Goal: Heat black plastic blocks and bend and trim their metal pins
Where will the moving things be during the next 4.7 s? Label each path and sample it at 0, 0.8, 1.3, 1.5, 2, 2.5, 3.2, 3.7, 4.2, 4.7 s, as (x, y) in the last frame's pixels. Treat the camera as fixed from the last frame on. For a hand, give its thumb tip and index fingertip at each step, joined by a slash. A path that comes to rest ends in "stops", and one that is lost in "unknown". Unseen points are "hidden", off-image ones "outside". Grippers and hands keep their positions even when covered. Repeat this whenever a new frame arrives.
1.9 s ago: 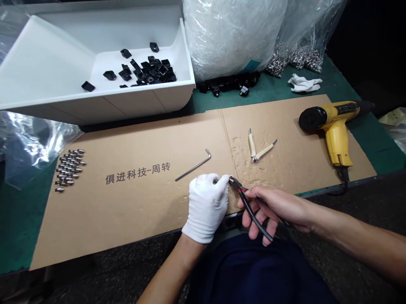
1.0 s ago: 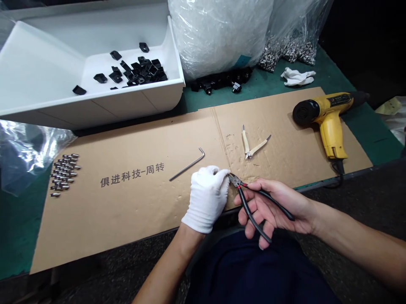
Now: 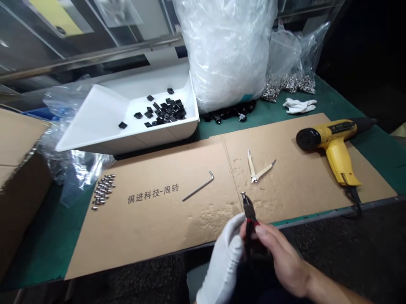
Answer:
black and red handled pliers: (250, 220) (228, 223) (228, 233) (228, 235) (230, 235) (230, 233) (229, 232) stops
cream handled cutters: (256, 173) (256, 173) (260, 168) (264, 169) (238, 216) (232, 216) (231, 215) stops
small silver metal pin: (244, 194) (221, 204) (222, 215) stops
left hand: (242, 236)/(246, 219) (223, 226)/(247, 247) (224, 233)/(244, 254) (224, 234)/(243, 254) (225, 232)/(243, 255) (226, 232)/(243, 252) (226, 233)/(242, 253) (225, 234)/(242, 254) (224, 233)/(242, 254) (222, 232)/(242, 254)
right hand: (255, 228)/(240, 241) (259, 200)/(246, 191) (261, 163)/(264, 159) (274, 178)/(267, 165) (235, 227)/(242, 229) (224, 221)/(246, 230) (223, 220)/(244, 228) stops

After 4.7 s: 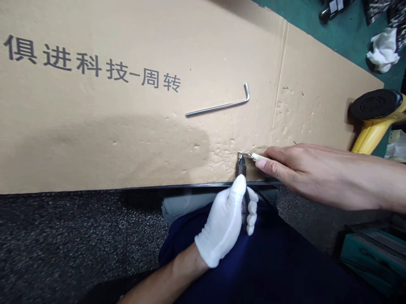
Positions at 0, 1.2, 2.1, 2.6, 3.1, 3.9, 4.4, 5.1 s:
left hand: (239, 175)/(256, 201) (240, 175)/(256, 204) (238, 175)/(255, 207) (237, 173)/(255, 203) (234, 172)/(254, 203) stops
right hand: (257, 162)/(269, 177) (259, 165)/(268, 177) (257, 172)/(268, 179) (256, 159)/(267, 180) (258, 165)/(272, 165) (259, 164)/(269, 161) (259, 164)/(269, 162) (260, 168)/(270, 172)

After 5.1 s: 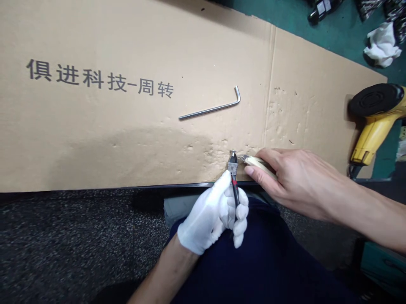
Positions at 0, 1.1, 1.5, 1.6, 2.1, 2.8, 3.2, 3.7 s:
cream handled cutters: (256, 162) (251, 159) (250, 161) (251, 161) (259, 150) (243, 151) (244, 145) (245, 144)
left hand: (226, 172)/(246, 203) (228, 172)/(248, 202) (229, 171)/(248, 203) (229, 170)/(248, 203) (231, 174)/(248, 203) (229, 170)/(246, 204) (233, 174)/(244, 203) (239, 174)/(243, 203)
right hand: (251, 167)/(264, 172) (247, 161)/(263, 178) (246, 165)/(257, 173) (245, 166)/(255, 170) (251, 161)/(246, 156) (248, 157)/(240, 156) (248, 151)/(250, 153) (247, 151)/(251, 153)

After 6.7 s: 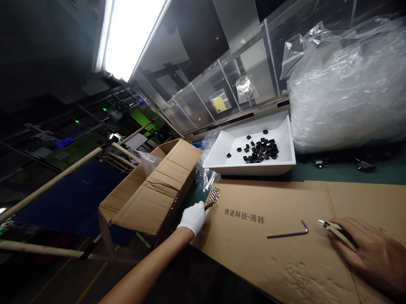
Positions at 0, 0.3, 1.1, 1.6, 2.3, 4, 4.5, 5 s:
black and red handled pliers: (207, 206) (208, 205) (218, 201) (216, 199) (215, 201) hidden hidden (277, 249)
cream handled cutters: hidden (334, 229) (338, 230) (336, 230) (335, 229) (334, 221) (363, 158) (347, 218)
small silver metal pin: (215, 201) (220, 201) (224, 197) (221, 195) hidden hidden hidden hidden
black plastic block with metal pin: (364, 165) (364, 165) (364, 165) (364, 165) (364, 165) (364, 165) (357, 154) (335, 225)
left hand: (208, 212)/(202, 208) (207, 213)/(202, 208) (220, 208)/(214, 204) (219, 206)/(213, 203) (216, 208)/(211, 205) unknown

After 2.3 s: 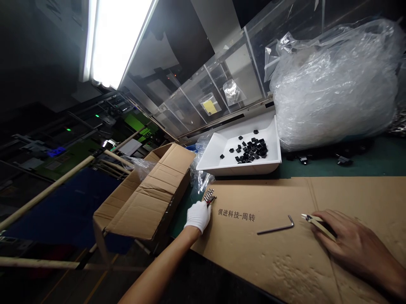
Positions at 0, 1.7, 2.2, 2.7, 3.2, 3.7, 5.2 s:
black and red handled pliers: (209, 203) hidden hidden (267, 245) (274, 215) (270, 210) (288, 257)
cream handled cutters: (317, 222) (317, 214) (340, 154) (326, 211) (319, 240) (315, 250) (324, 250)
black plastic block with metal pin: (343, 160) (343, 160) (334, 150) (316, 218) (312, 244) hidden (315, 250)
silver hex key: (278, 230) (278, 230) (278, 230) (278, 230) (285, 213) (282, 215) (266, 213)
right hand: (316, 229)/(313, 220) (320, 222)/(310, 212) (333, 158)/(337, 151) (322, 219)/(314, 215) (318, 247)/(311, 239) (319, 258)/(306, 242) (328, 260)/(312, 245)

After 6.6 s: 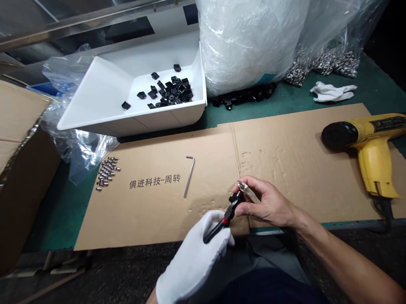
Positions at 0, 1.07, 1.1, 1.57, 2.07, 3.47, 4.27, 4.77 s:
black and red handled pliers: (226, 220) (203, 194) (202, 193) (206, 184) (215, 164) (220, 164) stops
cream handled cutters: (249, 193) (272, 158) (272, 158) (272, 158) (272, 158) (272, 158) (272, 158) hidden
black plastic block with metal pin: (237, 198) (209, 176) (208, 175) (212, 165) (223, 152) (227, 151) stops
yellow heat gun: (371, 133) hidden hidden hidden (321, 191) (329, 198) (325, 187) (323, 178)
left hand: (229, 230)/(229, 236) (207, 201)/(213, 201) (206, 201)/(212, 199) (209, 189)/(207, 183) (217, 169)/(206, 167) (216, 169)/(208, 170) (217, 170)/(210, 173) (214, 172)/(212, 174)

